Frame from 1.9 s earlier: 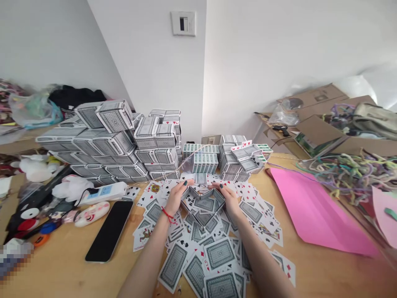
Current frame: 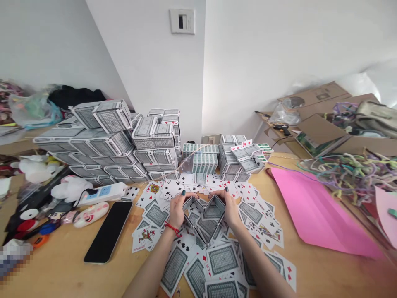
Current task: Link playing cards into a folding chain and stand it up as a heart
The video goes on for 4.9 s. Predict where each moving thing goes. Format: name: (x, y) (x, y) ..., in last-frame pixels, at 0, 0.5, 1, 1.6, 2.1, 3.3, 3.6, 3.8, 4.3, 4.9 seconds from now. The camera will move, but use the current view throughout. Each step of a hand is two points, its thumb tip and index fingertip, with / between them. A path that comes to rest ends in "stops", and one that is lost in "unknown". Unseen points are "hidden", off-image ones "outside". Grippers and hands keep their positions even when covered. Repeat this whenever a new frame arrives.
heart-shaped playing card chain: (205, 217) (171, 230) (160, 224) (159, 229) (158, 230) (192, 227) (208, 216) (206, 216) stops
pile of loose playing cards: (234, 251) (234, 251) (235, 252) (236, 234) (244, 219) (262, 215) stops
left hand: (185, 193)/(197, 196) (152, 202)/(164, 204) (140, 198)/(152, 199) (138, 200)/(149, 200) (136, 203)/(147, 202) (172, 193)/(180, 198) (190, 189)/(196, 193) (190, 194)/(195, 192) (187, 194)/(193, 190) (193, 193)/(196, 193)
right hand: (226, 190)/(212, 193) (200, 199)/(186, 203) outside outside/(190, 280) (205, 243)/(200, 226) (215, 222)/(214, 205) (234, 196)/(222, 188) (224, 193)/(213, 188) (218, 189)/(209, 189) (213, 192)/(208, 188)

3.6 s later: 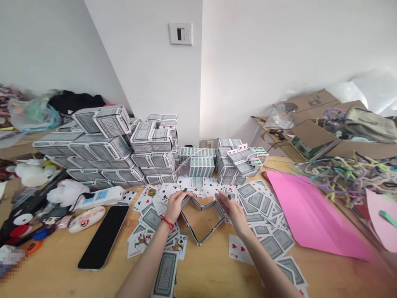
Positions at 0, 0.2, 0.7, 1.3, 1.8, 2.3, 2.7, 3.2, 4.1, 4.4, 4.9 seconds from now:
heart-shaped playing card chain: (202, 218) (200, 217) (197, 214) (197, 217) (195, 223) stops
L-shaped playing card lid: (244, 158) (244, 158) (244, 158) (244, 158) (244, 158) (244, 158) (244, 158) (245, 161) (194, 192) (202, 212) (204, 218)
left hand: (187, 192)/(193, 197) (186, 198)/(192, 195) (184, 198)/(190, 193) (189, 197)/(193, 197) (157, 199)/(159, 195) (154, 209)/(158, 201) (157, 225)/(148, 209) (159, 222)/(156, 210) (187, 216)/(189, 192) (192, 215)/(195, 198) (186, 218)/(199, 203)
right hand: (230, 199)/(219, 191) (220, 196)/(209, 191) (214, 192)/(206, 192) (210, 195)/(204, 192) (226, 204)/(229, 193) (231, 199)/(231, 202) (237, 196)/(235, 194) (250, 184)/(247, 183) (216, 197)/(217, 203) (217, 197)/(209, 186) (214, 230)/(214, 205)

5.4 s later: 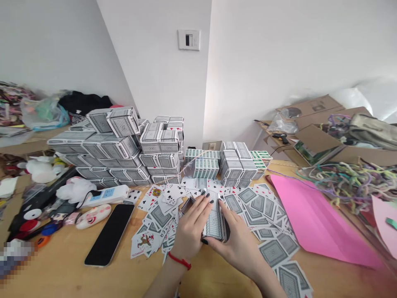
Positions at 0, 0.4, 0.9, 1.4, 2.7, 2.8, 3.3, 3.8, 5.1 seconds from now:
heart-shaped playing card chain: (194, 211) (194, 211) (206, 218) (208, 214) (208, 219) (207, 220) (201, 224) (200, 229) (200, 233)
L-shaped playing card lid: (215, 219) (218, 217) (247, 218) (248, 218) (216, 192) (217, 198) (210, 210) (206, 214) (206, 215)
left hand: (209, 224)/(215, 206) (219, 229)/(220, 205) (209, 246)/(208, 209) (216, 237)/(206, 222) (198, 236)/(189, 210) (198, 236)/(189, 209) (198, 233)/(194, 200) (192, 235)/(192, 207) (195, 235)/(194, 209)
right hand: (210, 238)/(220, 202) (212, 229)/(222, 197) (248, 208)/(236, 202) (248, 207)/(240, 197) (217, 197)/(216, 182) (216, 210)/(214, 189) (218, 226)/(204, 201) (215, 230)/(196, 208) (212, 232)/(197, 212)

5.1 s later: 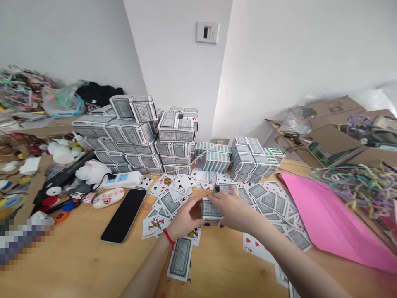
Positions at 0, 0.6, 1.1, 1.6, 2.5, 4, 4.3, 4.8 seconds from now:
heart-shaped playing card chain: (211, 220) (211, 220) (210, 219) (217, 210) (218, 210) (217, 214) stops
L-shaped playing card lid: (216, 205) (217, 206) (217, 206) (222, 207) stops
left hand: (205, 222)/(205, 198) (205, 223)/(205, 199) (208, 224)/(205, 197) (207, 225)/(204, 199) (206, 222)/(205, 199) (211, 223)/(214, 200) (214, 228)/(214, 201) (215, 228)/(215, 201)
right hand: (223, 220)/(208, 201) (223, 223)/(209, 202) (221, 222)/(207, 202) (236, 208)/(243, 190) (229, 210)/(234, 205) (225, 210)/(234, 199) (230, 213)/(233, 200) (228, 210)/(230, 197)

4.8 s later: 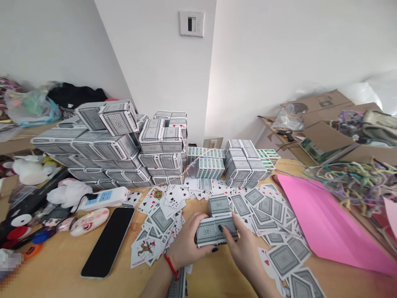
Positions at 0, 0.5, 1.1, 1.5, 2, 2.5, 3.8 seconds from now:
left hand: (212, 249)/(211, 218) (214, 253)/(209, 222) (213, 251)/(207, 221) (211, 250)/(202, 213) (211, 248)/(207, 219) (210, 248)/(207, 218) (211, 220)/(215, 219)
right hand: (225, 227)/(226, 210) (226, 229)/(233, 212) (223, 225)/(229, 207) (222, 225)/(227, 207) (224, 225)/(230, 203) (223, 228)/(227, 202) (222, 209)/(228, 196)

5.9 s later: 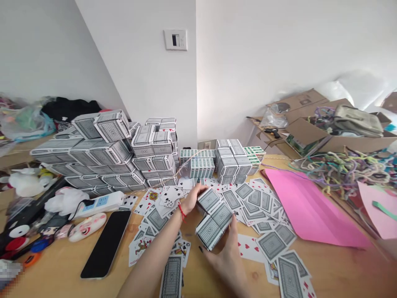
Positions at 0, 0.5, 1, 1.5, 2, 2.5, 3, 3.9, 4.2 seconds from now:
heart-shaped playing card chain: (214, 226) (202, 209) (203, 210) (203, 210) (203, 213) (203, 210) (202, 211) (200, 208) (200, 208)
L-shaped playing card lid: (214, 217) (202, 198) (203, 199) (202, 200) (200, 201) (201, 200) (201, 200) (199, 197) (199, 197)
left hand: (200, 182)/(214, 193) (188, 207)/(187, 196) (193, 223)/(192, 219) (203, 223)/(201, 205) (207, 223)/(207, 209) (214, 223)/(204, 207) (214, 223)/(204, 207) (215, 219)/(204, 207) (211, 218)/(202, 205)

